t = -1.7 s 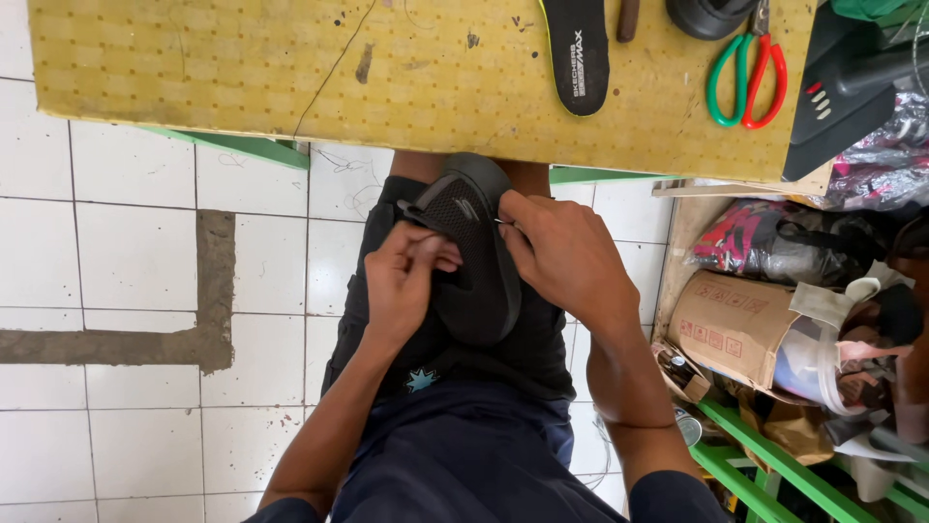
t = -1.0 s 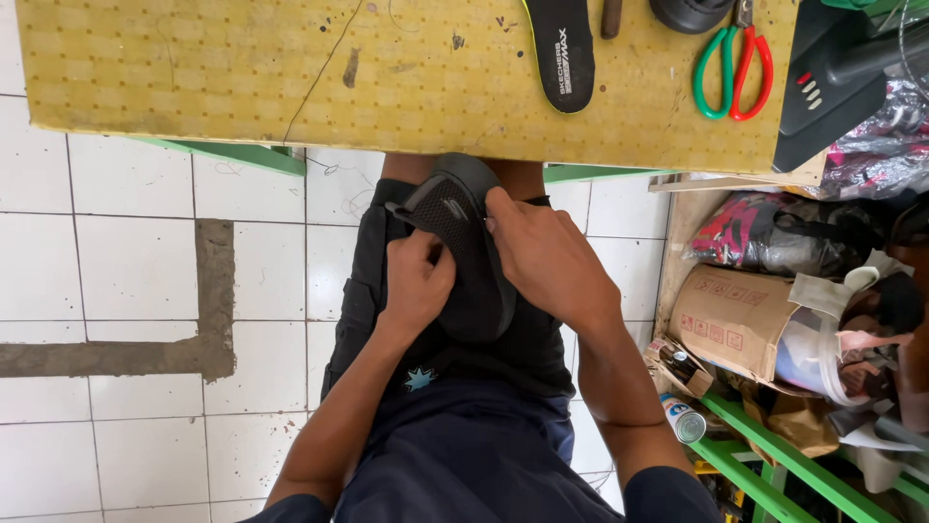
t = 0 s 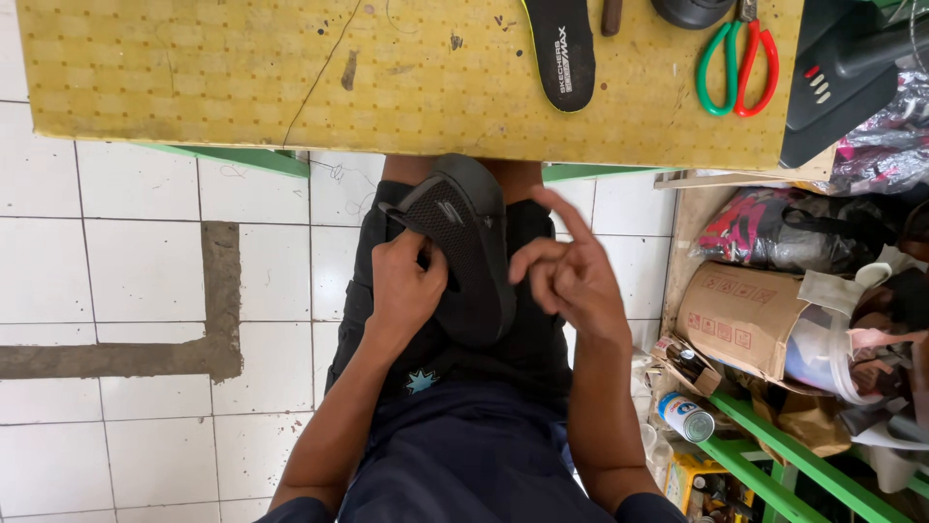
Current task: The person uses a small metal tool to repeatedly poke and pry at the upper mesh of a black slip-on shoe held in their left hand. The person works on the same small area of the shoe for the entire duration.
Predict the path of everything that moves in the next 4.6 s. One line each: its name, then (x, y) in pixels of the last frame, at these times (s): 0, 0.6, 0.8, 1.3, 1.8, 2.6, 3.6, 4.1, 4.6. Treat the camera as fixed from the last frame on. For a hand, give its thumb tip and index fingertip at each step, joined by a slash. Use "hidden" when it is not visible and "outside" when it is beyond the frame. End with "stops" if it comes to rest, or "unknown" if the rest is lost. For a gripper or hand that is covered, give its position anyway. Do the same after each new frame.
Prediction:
small metal awl with wooden handle: hidden hidden hidden hidden hidden (514, 300) (502, 252) (572, 243) (508, 246)
left hand: (427, 249)/(441, 263) (438, 253)/(437, 279) (430, 250)/(441, 272) (302, 270)/(324, 259) (432, 247)/(446, 258) (433, 233)/(451, 243) (435, 240)/(436, 261) (375, 285)/(382, 291) (463, 264)/(460, 254)
right hand: (565, 285)/(542, 199) (504, 222)/(497, 225) (509, 229)/(499, 247) (627, 371)/(638, 362) (491, 256)/(501, 236) (470, 323)/(476, 316) (456, 260)/(493, 267) (561, 243)/(569, 241) (506, 246)/(493, 230)

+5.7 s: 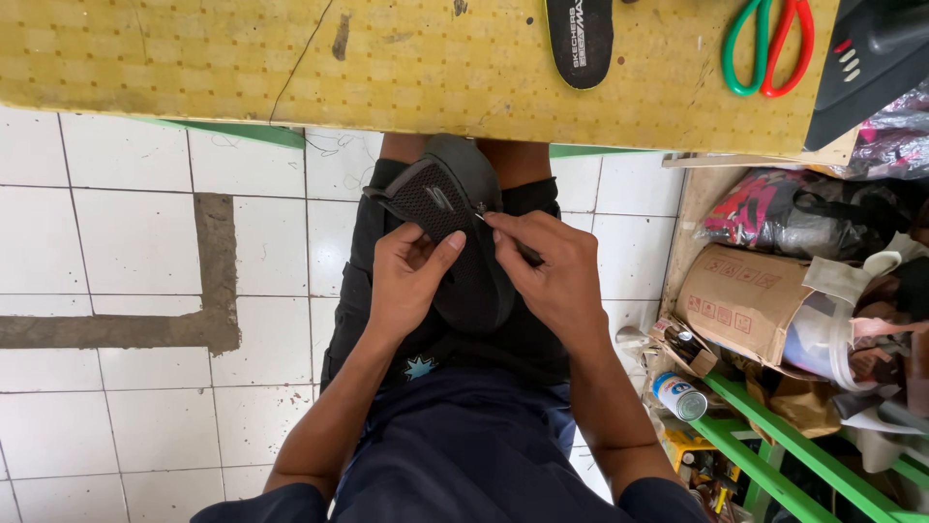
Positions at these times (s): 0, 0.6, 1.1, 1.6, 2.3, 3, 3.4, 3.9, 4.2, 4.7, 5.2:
black slip-on shoe: (459, 230) (457, 233) (455, 235) (455, 241) (451, 262) (458, 238) (461, 225) (461, 229) (455, 231) (456, 218) (458, 218)
small metal awl with wooden handle: (507, 237) hidden hidden hidden hidden hidden hidden (551, 304) hidden hidden hidden
left hand: (452, 251)/(454, 242) (454, 238)/(463, 250) (468, 252)/(462, 262) (436, 255)/(443, 255) (440, 234)/(444, 274) (445, 240)/(443, 275) (447, 225)/(445, 265) (426, 235)/(419, 267) (428, 240)/(420, 278) (412, 212)/(415, 193) (418, 198)/(423, 164)
right hand: (497, 234)/(485, 226) (480, 222)/(481, 233) (503, 223)/(498, 233) (494, 221)/(494, 235) (487, 251)/(474, 255) (498, 246)/(495, 254) (536, 258)/(527, 266) (550, 272)/(551, 200) (500, 236)/(496, 225) (528, 289)/(522, 319) (622, 298)/(619, 264)

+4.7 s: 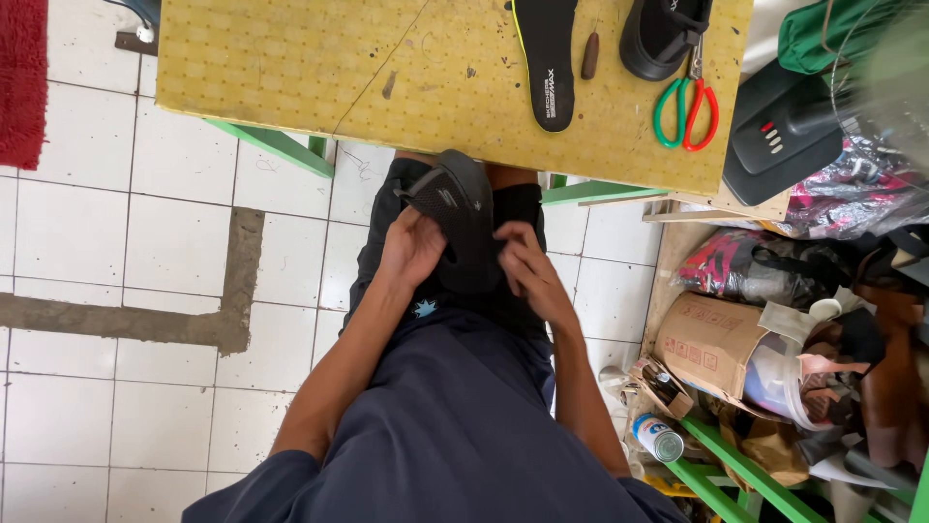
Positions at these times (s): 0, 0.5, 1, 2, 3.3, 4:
black slip-on shoe: (462, 219) (463, 221) (455, 215) (440, 213) (439, 110) (422, 107)
left hand: (429, 212)/(434, 197) (435, 203)/(441, 179) (435, 213)/(429, 248) (426, 226)/(434, 202) (383, 87)/(382, 94) (421, 98)/(417, 79)
right hand: (510, 263)/(505, 291) (593, 307)/(592, 280) (486, 243)/(484, 250) (432, 252)/(460, 222) (429, 89)/(464, 98) (408, 90)/(438, 92)

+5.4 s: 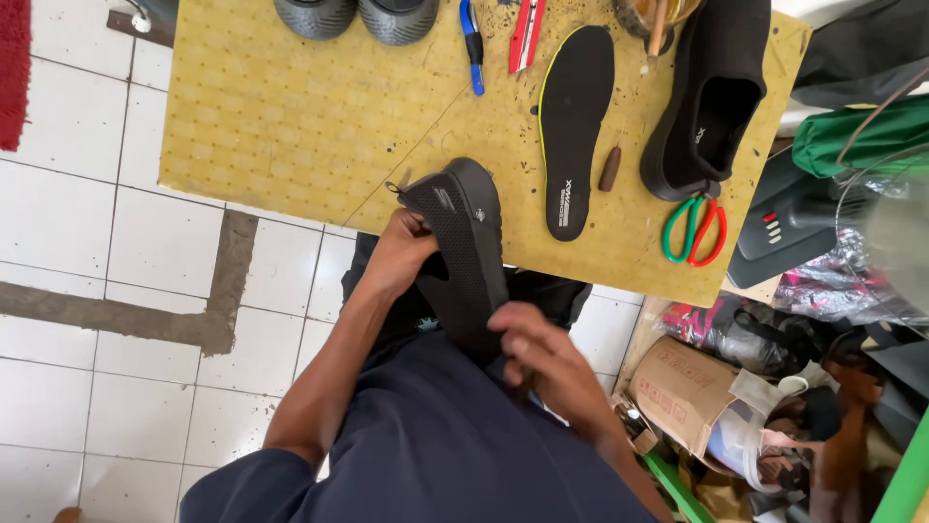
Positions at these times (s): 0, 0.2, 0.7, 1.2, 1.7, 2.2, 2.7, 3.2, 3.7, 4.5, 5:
black slip-on shoe: (464, 254) (471, 253) (464, 259) (465, 259) (464, 260) (465, 261) (471, 265) (472, 262) (481, 266) (492, 271) (484, 266)
small metal awl with wooden handle: hidden hidden (503, 262) (503, 260) (502, 259) (508, 261) (523, 252) (519, 237) (525, 233) (534, 232) (523, 236)
left hand: (472, 238)/(468, 228) (474, 240)/(467, 231) (472, 241)/(467, 231) (473, 238)/(466, 230) (473, 239)/(467, 231) (476, 242)/(472, 239) (488, 244)/(493, 246) (494, 233)/(499, 234) (460, 219)/(467, 226) (456, 241)/(460, 253) (479, 232)/(470, 264)
right hand: (514, 351)/(492, 332) (496, 360)/(485, 364) (501, 260)/(488, 244) (499, 259)/(488, 242) (498, 260)/(484, 244) (505, 260)/(487, 249) (512, 253)/(503, 253) (502, 239)/(510, 243) (527, 238)/(525, 247) (533, 241)/(527, 246) (533, 244)/(521, 244)

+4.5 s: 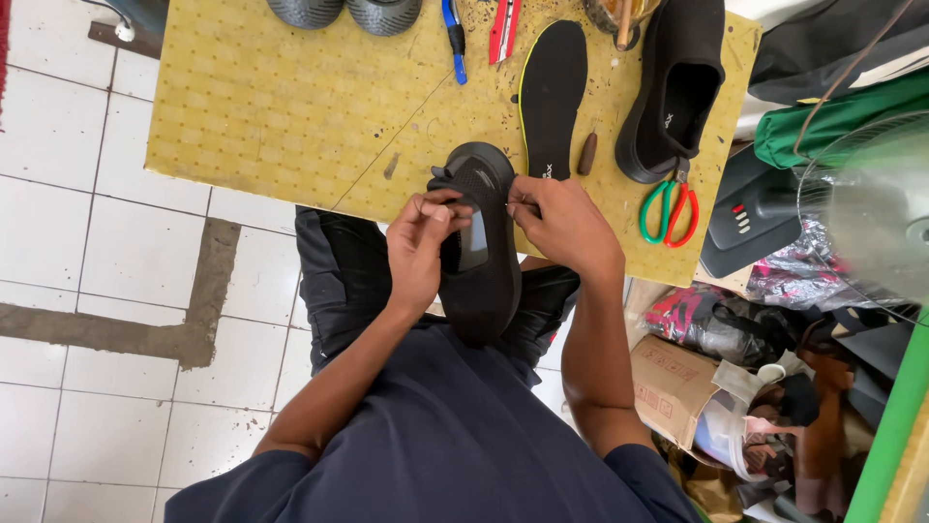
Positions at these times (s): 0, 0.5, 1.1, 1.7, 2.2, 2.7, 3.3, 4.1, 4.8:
small metal awl with wooden handle: (520, 208) (509, 212) (524, 232) (538, 252) (545, 229) (531, 248) (531, 242) (530, 233) hidden
left hand: (445, 215)/(449, 228) (466, 211)/(459, 242) (475, 213)/(486, 235) (483, 214)/(484, 229) (485, 211)/(490, 216) (462, 204)/(461, 239) (462, 216)/(443, 242) (462, 203)/(457, 210) (442, 203)/(459, 216)
right hand: (519, 216)/(514, 222) (519, 219)/(508, 220) (519, 216)/(511, 226) (547, 222)/(537, 233) (528, 215)/(525, 205) (547, 267)/(527, 279) (572, 255)/(575, 221) (526, 220)/(518, 224) (470, 241)/(512, 214)

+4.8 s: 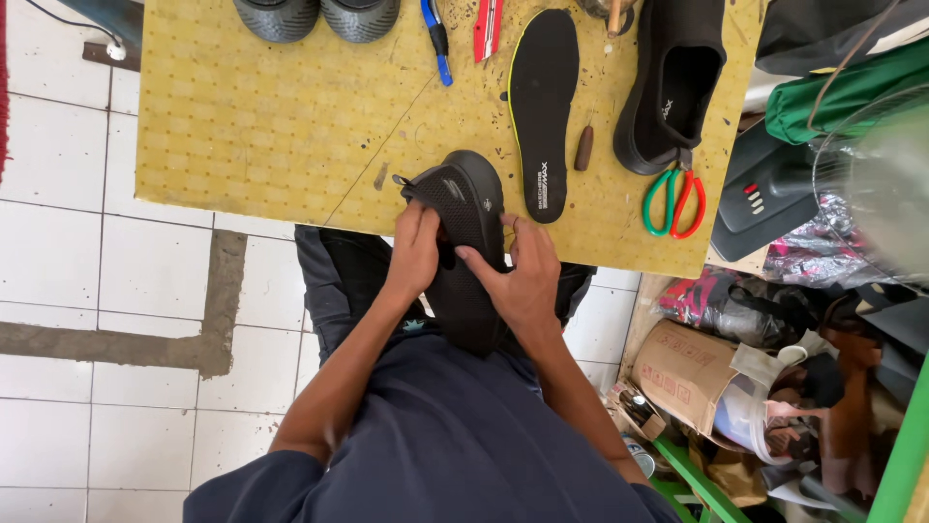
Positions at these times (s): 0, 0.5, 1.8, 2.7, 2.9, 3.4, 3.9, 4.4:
small metal awl with wooden handle: hidden hidden (521, 265) (494, 244) (495, 244) (508, 232) (507, 223) (506, 222)
left hand: (434, 212)/(452, 224) (463, 228)/(459, 245) (476, 229)/(474, 227) (466, 233)/(456, 229) (460, 233)/(456, 227) (481, 233)/(480, 222) (483, 233)/(486, 221) (468, 229)/(470, 241)
right hand: (462, 253)/(504, 222) (460, 245)/(506, 271) (527, 261)/(512, 243) (499, 247)/(480, 234) (500, 247)/(480, 233) (497, 236)/(488, 234) (495, 233)/(497, 236) (490, 228)/(503, 238)

